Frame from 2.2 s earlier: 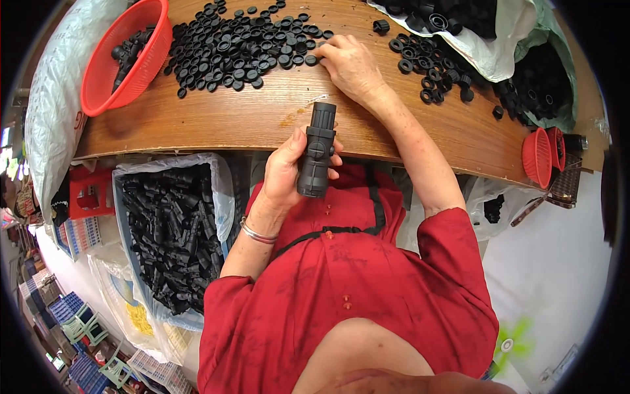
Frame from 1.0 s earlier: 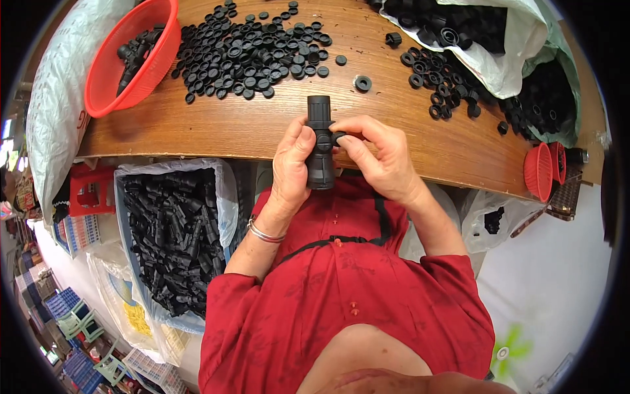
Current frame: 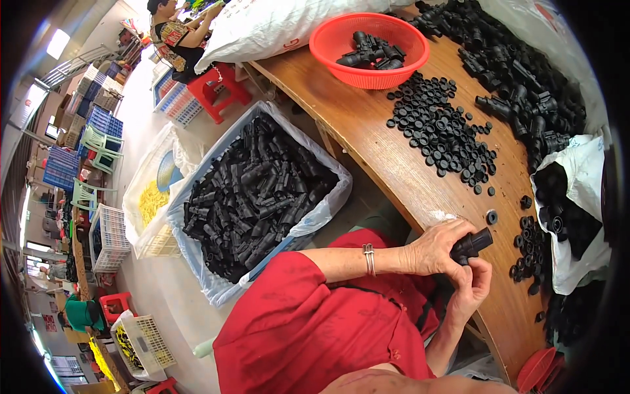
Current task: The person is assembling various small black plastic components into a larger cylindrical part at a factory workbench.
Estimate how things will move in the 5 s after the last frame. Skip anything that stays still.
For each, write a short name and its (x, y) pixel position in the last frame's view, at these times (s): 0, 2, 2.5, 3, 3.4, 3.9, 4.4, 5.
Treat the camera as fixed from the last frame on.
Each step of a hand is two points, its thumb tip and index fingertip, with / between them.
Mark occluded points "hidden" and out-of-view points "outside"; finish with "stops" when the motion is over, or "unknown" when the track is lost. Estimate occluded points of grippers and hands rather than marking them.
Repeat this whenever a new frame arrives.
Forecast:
black plastic scope body: (467, 246) (449, 276) (443, 262) (445, 260) (465, 257) (459, 263) (452, 268) (449, 272)
flat black plastic ring: hidden (515, 274) (495, 276) stops
black slanted lens hood: hidden hidden hidden (551, 219) (498, 251) (488, 253) (474, 270) (461, 279)
left hand: (468, 278)/(475, 237) (442, 306)/(459, 269) (441, 284)/(458, 258) (444, 279)/(458, 258) (458, 271)/(487, 248) (448, 297)/(481, 253) (452, 298)/(472, 267) (440, 302)/(452, 279)
right hand: (466, 269)/(472, 264) (509, 279)/(511, 281) (537, 271)/(539, 269) (546, 223)/(558, 219) (487, 262)/(508, 251) (490, 265)/(497, 259) (470, 286)/(476, 282) (457, 296)/(462, 292)

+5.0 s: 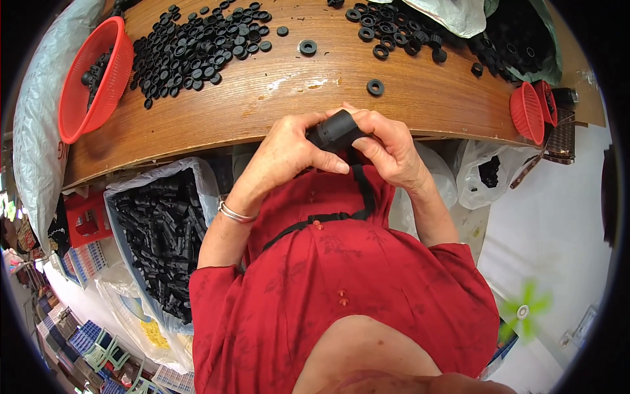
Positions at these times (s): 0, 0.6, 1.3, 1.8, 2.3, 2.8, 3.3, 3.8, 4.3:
black plastic scope body: (320, 138) (308, 180) (309, 185) (307, 180) (266, 168) hidden hidden hidden hidden
black slanted lens hood: (341, 129) (322, 142) (322, 147) (318, 140) (253, 132) hidden hidden hidden hidden
black plastic scope body: outside outside outside outside outside outside outside outside (289, 85)
left hand: (346, 170)/(338, 136) (308, 149)/(315, 152) (315, 153)/(318, 149) (299, 139)/(314, 138) (236, 142)/(255, 138) (180, 262)/(183, 264) (171, 95)/(160, 88) outside (265, 106)/(270, 70)
right hand: (355, 147)/(353, 139) (324, 168)/(307, 171) (323, 165)/(306, 166) (323, 157)/(301, 157) (322, 149)/(308, 148) (334, 137)/(322, 139) (307, 140)/(298, 143) (302, 142)/(293, 148) (343, 87)/(327, 61)

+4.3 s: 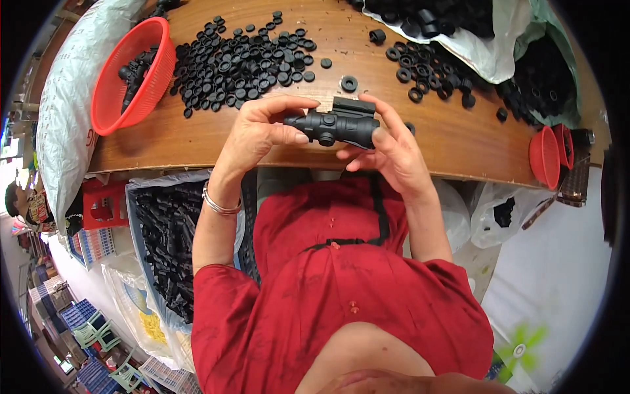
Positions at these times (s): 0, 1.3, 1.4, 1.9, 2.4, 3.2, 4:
flat black plastic ring: (409, 128) (409, 128) (409, 128) (409, 128) (409, 128) (409, 128) (383, 188)
black plastic scope body: (333, 126) (365, 205) (368, 202) (375, 196) (373, 190) (375, 193) (363, 196)
black ribbed eyepiece collar: (469, 100) (469, 100) (469, 100) (465, 98) (444, 123) (383, 176) (376, 188)
left hand: (307, 140)/(314, 106) (342, 223)/(364, 206) (353, 222)/(368, 206) (366, 224)/(372, 198) (369, 219)/(371, 192) (378, 228)/(376, 159) (351, 221)/(369, 170)
right hand: (380, 133)/(367, 102) (369, 188)/(356, 162) (373, 188)/(361, 163) (460, 102)/(469, 96) (445, 133)/(446, 109) (406, 153)/(403, 144) (383, 190)/(367, 182)

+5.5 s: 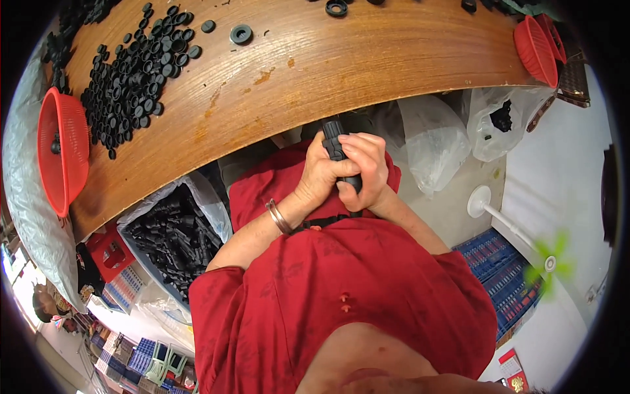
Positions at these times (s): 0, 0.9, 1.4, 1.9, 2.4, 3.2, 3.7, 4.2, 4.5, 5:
black plastic scope body: (342, 160) (338, 155) (255, 191) (216, 159) (226, 151) (233, 122) (297, 118) (294, 157) (296, 149) (315, 114)
black ribbed eyepiece collar: (333, 130) (327, 123) (243, 152) (187, 129) (206, 121) (202, 92) hidden hidden hidden hidden
small black round cap: (194, 52) (194, 52) (194, 52) (202, 74) (238, 148) hidden hidden hidden hidden hidden
left hand: (361, 165)/(345, 140) (359, 165)/(346, 122) (239, 195)/(254, 129) (166, 156)/(207, 109) (276, 162)/(209, 104) (258, 123)/(229, 85) (263, 142)/(243, 67) (311, 227)/(308, 110) (328, 192)/(309, 112) (345, 169)/(321, 93)
right hand: (339, 180)/(349, 148) (335, 181)/(342, 149) (234, 66)/(231, 58) (216, 69)/(206, 57) (257, 160)/(256, 148) (257, 183)/(259, 107) (334, 126)/(294, 92) (315, 163)/(270, 140) (316, 161)/(274, 140) outside

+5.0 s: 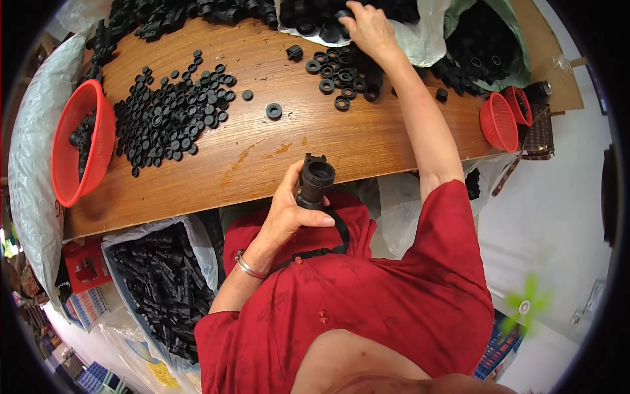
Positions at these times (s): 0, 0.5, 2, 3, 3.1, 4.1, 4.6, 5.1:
black plastic scope body: (314, 181) (296, 177) (288, 231) (293, 227) (296, 225) hidden hidden hidden
black slanted lens hood: hidden (344, 20) (299, 198) (298, 194) (301, 190) hidden hidden hidden
left hand: (333, 224)/(319, 166) (320, 207)/(296, 155) (288, 210)/(292, 205) (296, 198)/(294, 200) (300, 198)/(298, 199) (195, 302)/(199, 302) (162, 302)/(158, 306) (206, 66)/(189, 53)
right hand: (345, 20)/(353, 5) (345, 22)/(350, 15) (305, 214)/(290, 219) (300, 205)/(290, 215) (305, 205)/(297, 213) (304, 197)/(301, 195) (283, 211)/(279, 208) (340, 156)/(339, 154)

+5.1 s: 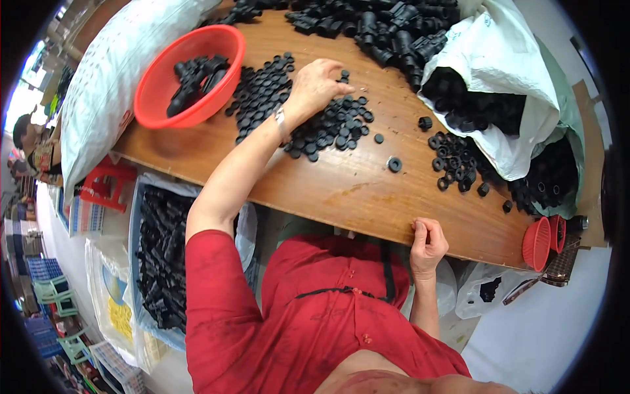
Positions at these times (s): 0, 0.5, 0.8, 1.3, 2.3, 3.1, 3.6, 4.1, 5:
black plastic scope body: hidden hidden hidden (361, 45) (407, 197) (371, 246) (376, 250) (390, 244) (386, 252)
black ribbed eyepiece collar: (483, 189) (483, 189) (483, 189) (483, 189) (483, 189) (483, 189) (483, 189) (469, 196) (418, 257)
left hand: (352, 89)/(340, 67) (403, 14)/outside (398, 18)/(386, 9) (359, 44)/(365, 42) (376, 215)/(398, 195) (363, 259)/(388, 253) (373, 276)/(385, 250) (393, 274)/(398, 244) (372, 274)/(376, 247)
right hand: (420, 225)/(420, 223) (412, 232)/(417, 226) (410, 240)/(415, 231) (409, 228)/(415, 221) (399, 230)/(427, 213) (387, 235)/(389, 210) (444, 211)/(444, 206) (462, 199)/(475, 193) (404, 263)/(410, 242)

